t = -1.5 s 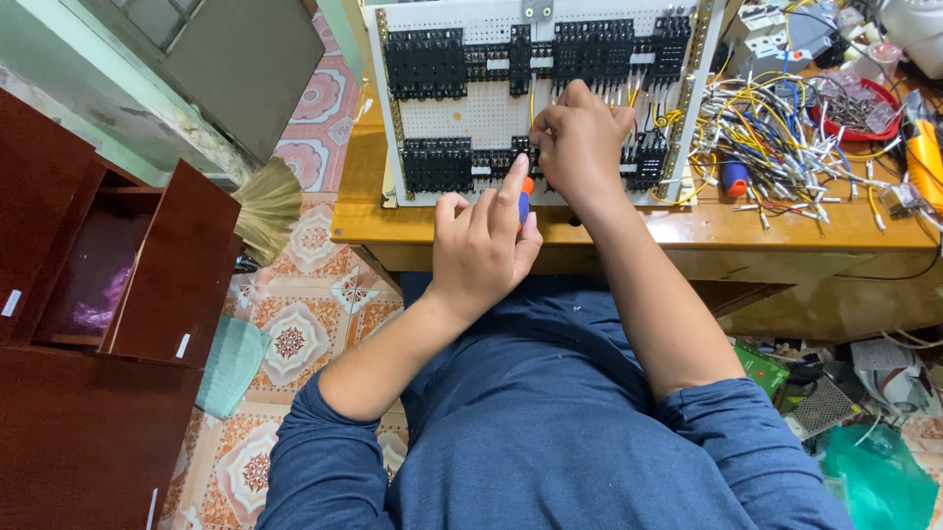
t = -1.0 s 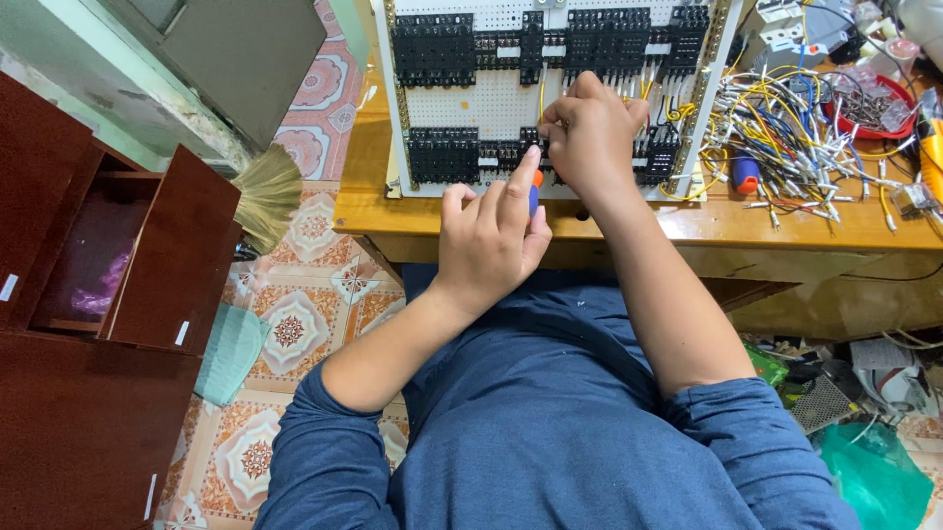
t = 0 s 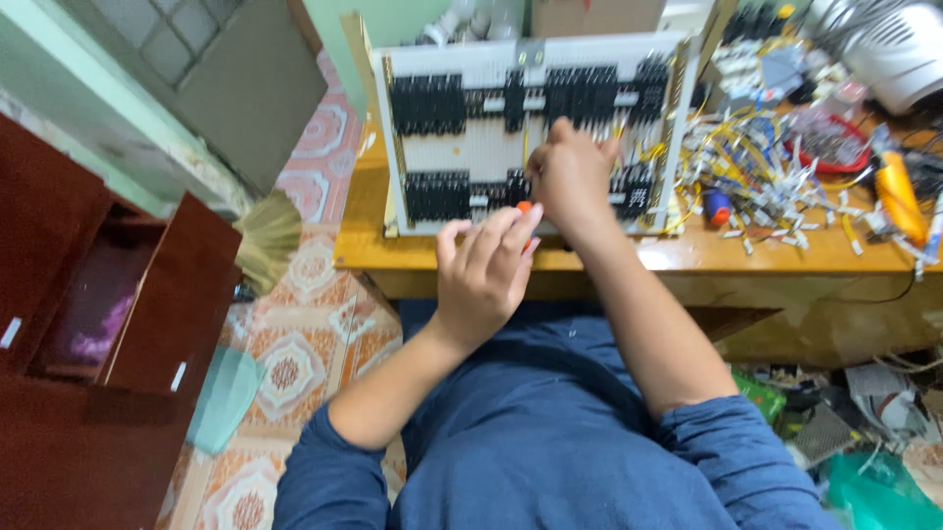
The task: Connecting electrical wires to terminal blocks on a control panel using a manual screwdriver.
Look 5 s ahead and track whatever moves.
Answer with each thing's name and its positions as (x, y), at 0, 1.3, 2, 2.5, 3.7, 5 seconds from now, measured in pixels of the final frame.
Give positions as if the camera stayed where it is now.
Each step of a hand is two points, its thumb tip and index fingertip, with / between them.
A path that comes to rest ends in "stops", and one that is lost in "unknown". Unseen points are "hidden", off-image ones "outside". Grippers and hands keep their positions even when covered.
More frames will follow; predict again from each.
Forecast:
orange and blue screwdriver: (525, 209) (533, 221) (528, 214) (524, 217) (507, 138) hidden
left hand: (536, 243)/(539, 210) (540, 256)/(553, 240) (519, 242)/(533, 224) (523, 242)/(537, 227) (497, 163)/(492, 129) (529, 150)/(548, 105)
right hand: (532, 168)/(539, 174) (535, 170)/(536, 174) (533, 166)/(538, 174) (528, 172)/(538, 174) (543, 159)/(551, 156) (546, 160)/(550, 156)

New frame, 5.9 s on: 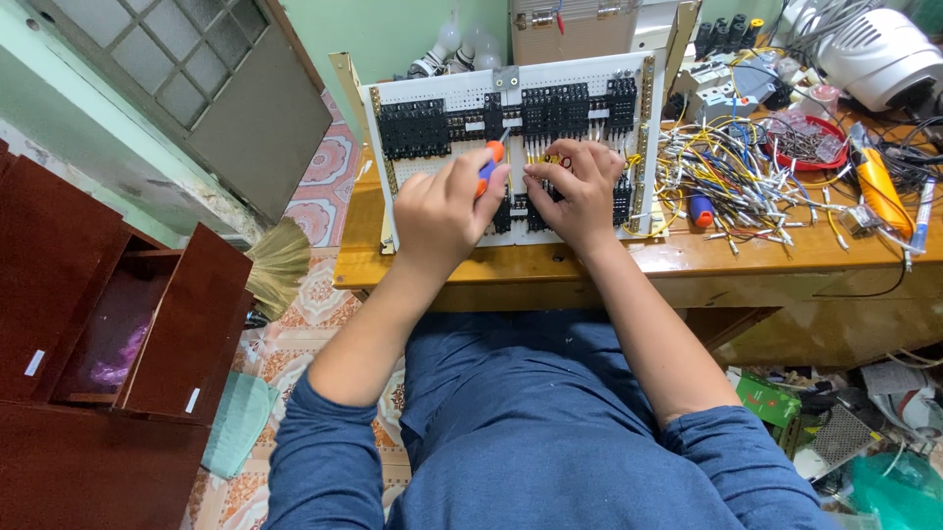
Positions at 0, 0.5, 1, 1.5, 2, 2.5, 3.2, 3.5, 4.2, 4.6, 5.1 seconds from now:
orange and blue screwdriver: (491, 159) (496, 225) (507, 225) (512, 226) (517, 228) (448, 294) (477, 319) stops
left hand: (511, 172)/(490, 147) (507, 236)/(494, 228) (519, 239)/(506, 229) (529, 240)/(517, 189) (546, 241)/(505, 180) (469, 299)/(466, 278) (491, 336)/(497, 323) stops
right hand: (528, 175)/(531, 171) (530, 173)/(531, 170) (530, 173)/(531, 171) (528, 173)/(530, 167) (531, 173)/(532, 169) (677, 130)/(676, 128) (729, 146)/(733, 155) (736, 142)/(742, 131) (697, 183)/(718, 177) (724, 162)/(727, 166) (728, 161)/(729, 163)

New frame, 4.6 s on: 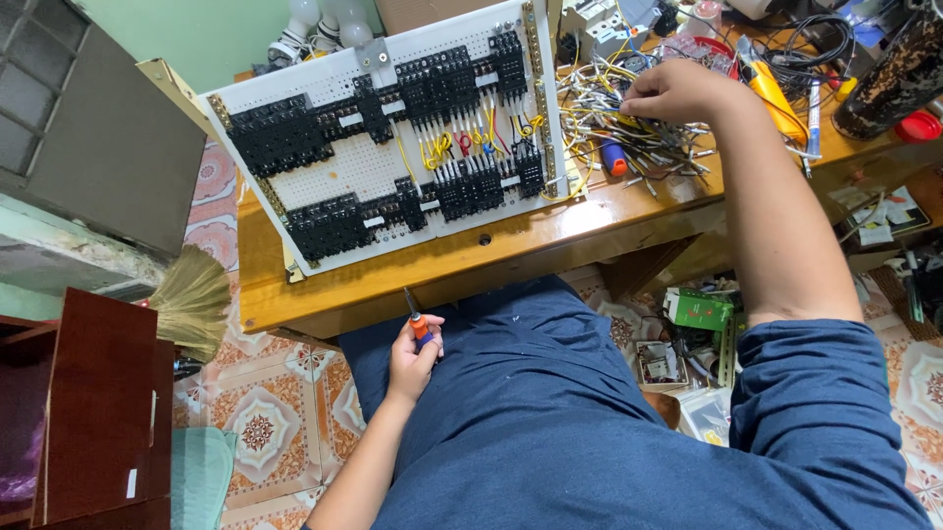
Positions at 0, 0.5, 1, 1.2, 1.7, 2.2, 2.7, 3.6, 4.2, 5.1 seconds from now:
yellow wire with white ends: hidden hidden hidden hidden (626, 81) (601, 90) (437, 148) hidden hidden hidden
red wire with white ends: hidden hidden hidden hidden hidden hidden hidden hidden (674, 161) (693, 101)
right hand: (623, 107)/(627, 109) (626, 106)/(628, 107) (629, 109)/(625, 107) (617, 134)/(616, 133) (628, 68)/(625, 68) (600, 72)/(590, 53) (436, 145)/(427, 125) (500, 90)/(494, 56) (678, 165)/(667, 158) (695, 128)/(699, 103)

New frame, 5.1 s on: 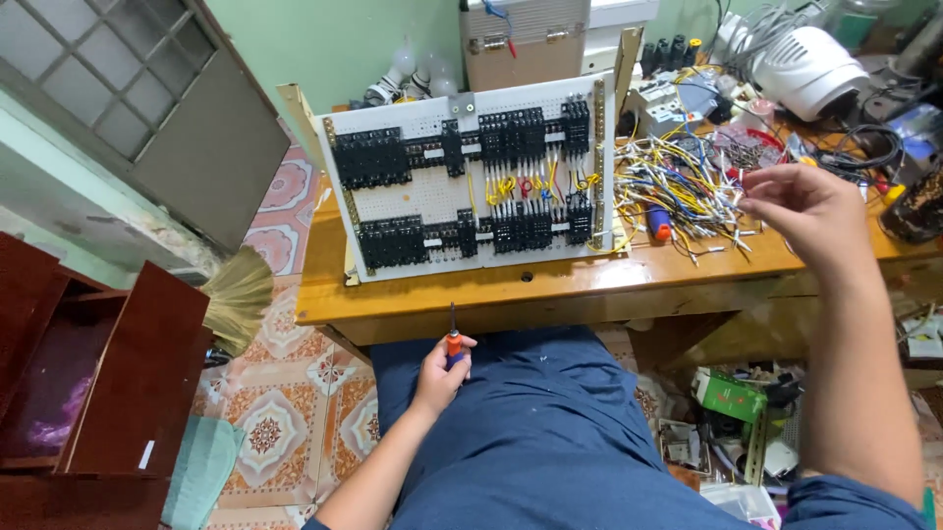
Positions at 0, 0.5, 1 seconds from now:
red wire with white ends: (738, 183) (510, 186) (483, 187)
right hand: (738, 206)/(743, 185) (502, 221)/(509, 192) (480, 208)/(490, 193)

